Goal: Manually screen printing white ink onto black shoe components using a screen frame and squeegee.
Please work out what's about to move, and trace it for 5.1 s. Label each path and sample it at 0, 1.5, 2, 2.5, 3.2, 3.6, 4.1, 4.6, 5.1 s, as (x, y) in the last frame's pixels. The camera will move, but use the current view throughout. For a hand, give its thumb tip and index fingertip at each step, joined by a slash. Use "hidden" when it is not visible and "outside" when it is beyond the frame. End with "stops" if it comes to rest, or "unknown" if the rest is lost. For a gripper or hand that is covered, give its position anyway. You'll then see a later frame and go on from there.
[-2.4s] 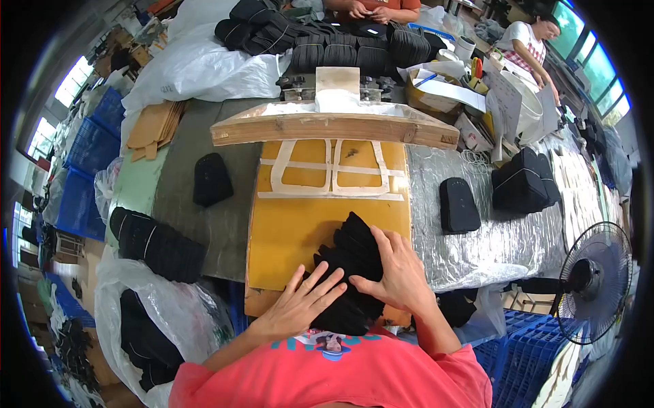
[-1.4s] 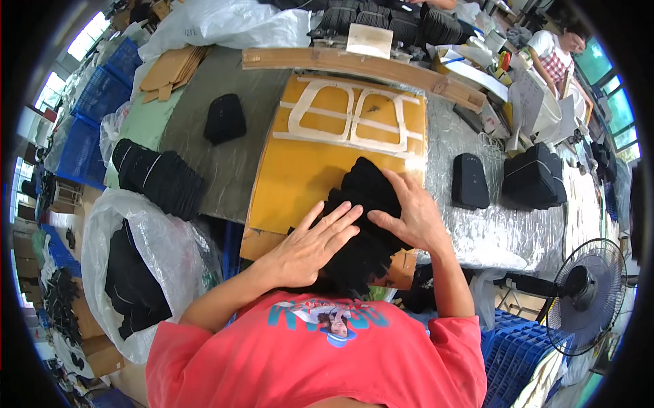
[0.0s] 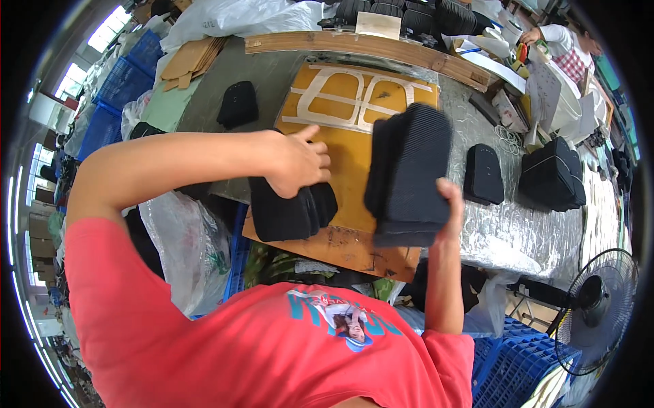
stack of black shoe pieces: (290, 202) (282, 190) (292, 199) (291, 208) (290, 202) stops
stack of black shoe pieces: (409, 175) (360, 218) stops
black fabric shoe piece: hidden hidden (300, 214) (298, 219) (294, 157) (331, 110) (344, 112) stops
black fabric shoe piece: hidden hidden (350, 206) (353, 206) (381, 107) stops
left hand: (289, 182)/(323, 176) (259, 171)/(282, 150) (294, 193)/(301, 172) (285, 197)/(294, 184) (275, 132)/(280, 109) (322, 90)/(329, 81) (350, 102)/(350, 81) (361, 112)/(359, 87) (352, 103)/(349, 82)
right hand: (440, 181)/(425, 178) (373, 213)/(387, 175) (371, 220)/(375, 186) (374, 225)/(373, 206) (382, 103)/(392, 82) (375, 103)/(390, 84) (374, 109)/(390, 89) (376, 111)/(390, 90) (381, 115)/(394, 95)

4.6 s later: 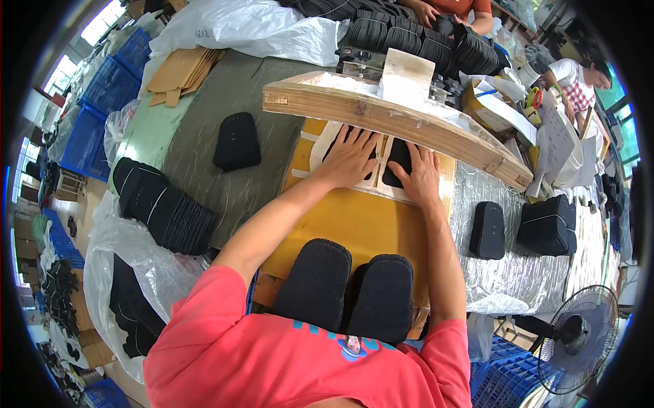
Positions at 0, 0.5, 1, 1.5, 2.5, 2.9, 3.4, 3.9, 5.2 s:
wooden screen printing frame: (401, 112) (401, 112) (401, 112) (404, 111) (379, 149) (377, 151) (377, 152) (403, 112) (399, 112)
wooden squeegee: (407, 75) (407, 75) (407, 75) (407, 75) (365, 98) (421, 129) (412, 121) (410, 75) (410, 75)
black fabric shoe piece: (352, 155) (352, 155) (353, 153) (348, 151) (348, 151) (348, 151) (348, 151) (348, 151) (267, 135)
black fabric shoe piece: (400, 164) (400, 164) (401, 163) (407, 165) (407, 165) (407, 165) (407, 165) (407, 165) (495, 230)
left hand: (377, 162)/(377, 132) (368, 150)/(366, 125) (359, 147)/(366, 127) (269, 91)/(295, 75) (303, 185)/(305, 181) (299, 185)/(301, 180) (298, 185)/(301, 181) (267, 89)/(288, 79) (248, 135)/(247, 117)
right hand: (392, 162)/(409, 138) (397, 166)/(413, 144) (397, 166)/(410, 145) (479, 160)/(485, 152) (372, 101)/(370, 99) (436, 133)/(430, 127) (423, 130)/(424, 121) (521, 154)/(519, 149) (511, 227)/(518, 219)

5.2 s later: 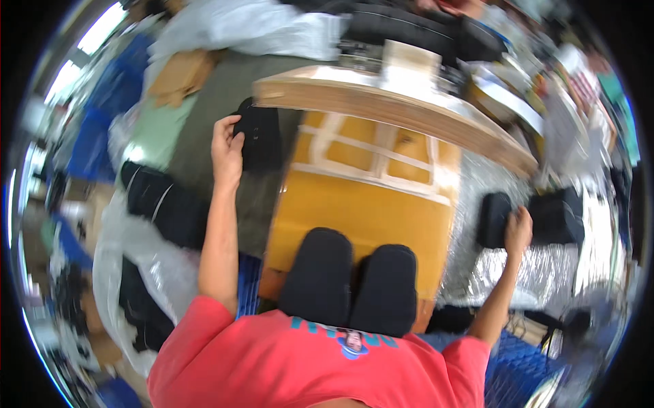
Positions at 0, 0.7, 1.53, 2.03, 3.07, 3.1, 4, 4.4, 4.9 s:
black fabric shoe piece: (259, 135) (235, 139) (222, 148) stops
black fabric shoe piece: hidden (393, 283) (398, 285) (412, 153) (399, 147) (400, 148) (415, 153) (396, 154) (398, 147)
left hand: (240, 135)/(238, 118) (224, 138)/(220, 125) (295, 165)/(292, 139) (324, 274)/(333, 238) (214, 229)/(211, 215) (214, 230)/(210, 216) (260, 224)/(261, 214) (305, 271)/(312, 238) (311, 272)/(313, 253)
right hand: (512, 213)/(519, 205) (468, 237)/(496, 207) (406, 293)/(407, 278) (417, 140)/(427, 125) (421, 140)/(416, 128) (421, 140)/(417, 129) (419, 141)/(423, 123) (391, 151)/(401, 126) (381, 166)/(394, 126)

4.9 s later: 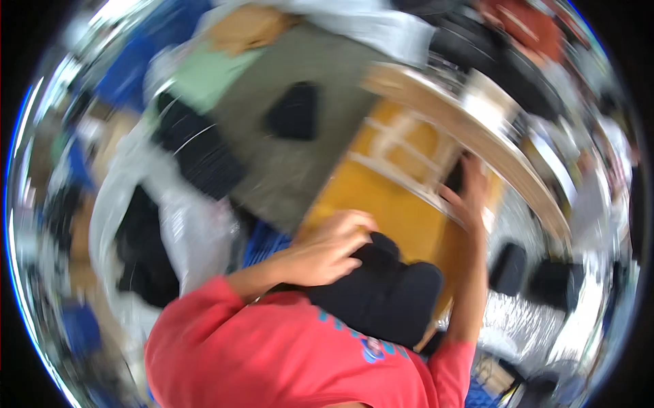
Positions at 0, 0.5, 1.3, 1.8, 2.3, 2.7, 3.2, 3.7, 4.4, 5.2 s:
wooden screen printing frame: (472, 131) (472, 131) (472, 131) (472, 131) (472, 131) (485, 140) (454, 166) (442, 160) (456, 164) (480, 139)
wooden squeegee: (488, 100) (488, 100) (488, 100) (488, 100) (488, 100) (488, 100) (489, 126) (449, 171) (482, 123) (490, 105)
black fabric shoe piece: (358, 272) (377, 168) (423, 159) (421, 157) (423, 159) (430, 154) hidden hidden hidden (423, 158)
left hand: (354, 264)/(364, 247) (377, 139)/(382, 123) (429, 159)/(436, 132) (441, 174)/(449, 146) (433, 157)/(444, 138) (362, 52)/(385, 43) (366, 172)/(365, 166) (360, 173)/(360, 166) (369, 171)/(369, 162) (411, 135)/(418, 125)
right hand: (441, 188)/(465, 157) (448, 187)/(472, 158) (451, 178)/(471, 159) (459, 177)/(471, 161) (460, 177)/(472, 166) (525, 201)/(534, 194) (502, 138)/(513, 116) (460, 180)/(460, 170) (497, 128)/(496, 116) (472, 181)/(479, 178)

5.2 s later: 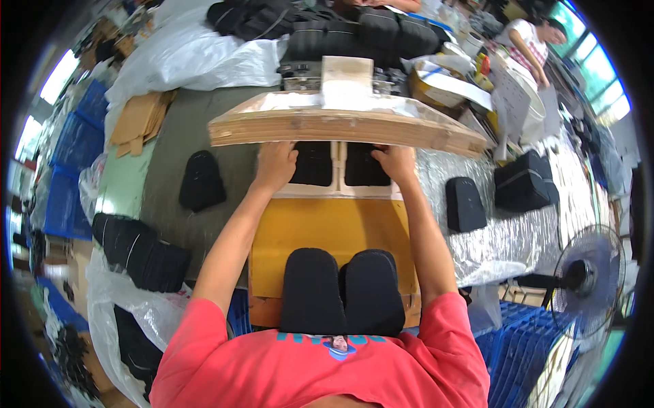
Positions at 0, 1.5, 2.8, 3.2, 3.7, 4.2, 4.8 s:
black fabric shoe piece: (311, 163) (197, 180) stops
black fabric shoe piece: (367, 165) (461, 200) stops
black fabric shoe piece: hidden (328, 288) (311, 291) (312, 291) (291, 184) (311, 166) (312, 164)
black fabric shoe piece: hidden (394, 281) (376, 290) (374, 163) (364, 164) stops
left hand: (292, 150)/(293, 138) (182, 175)/(183, 166) (297, 284)/(306, 268) (291, 269)/(308, 257) (282, 171)/(284, 157) (318, 159)/(312, 132) (322, 159)/(321, 136)
right hand: (372, 152)/(378, 145) (454, 189)/(460, 171) (388, 294)/(382, 282) (381, 148)/(385, 138) (348, 160)/(362, 136) (345, 159)/(350, 136) (352, 160)/(359, 136)

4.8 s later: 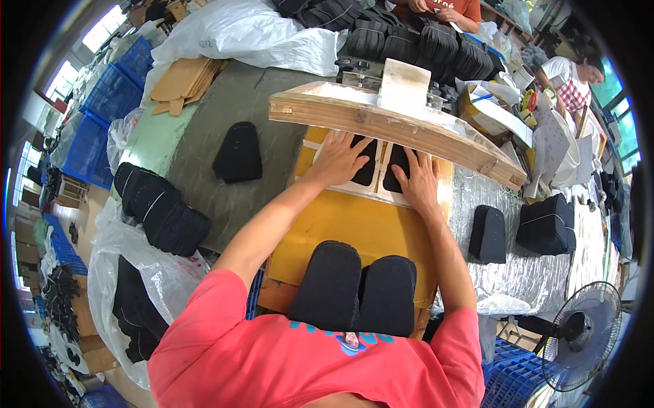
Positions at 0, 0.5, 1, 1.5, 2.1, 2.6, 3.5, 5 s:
wooden screen printing frame: (401, 120) (402, 120) (370, 156) (370, 154) (377, 157) (378, 158) (406, 127) (406, 127)
wooden squeegee: (405, 87) (405, 87) (405, 87) (366, 152) (421, 134) (406, 134) (417, 91) (417, 91)
black fabric shoe piece: (357, 161) (356, 159) (356, 159) (356, 159) (356, 159) (356, 159) (356, 159) (236, 152)
black fabric shoe piece: (401, 169) (406, 167) hidden hidden hidden hidden (410, 179) (493, 234)
left hand: (367, 159)/(371, 136) (259, 108)/(272, 91) (296, 190)/(298, 188) (302, 195)/(300, 191) (303, 194)/(301, 189) (300, 192)/(301, 187) (322, 147)/(323, 138) (214, 157)/(216, 149)
right hand: (395, 166)/(407, 144) (407, 167)/(414, 153) (458, 132)/(459, 116) (385, 158)/(385, 152) (435, 136)/(431, 130) (417, 140)/(418, 130) (423, 165)/(429, 158) (483, 226)/(493, 205)

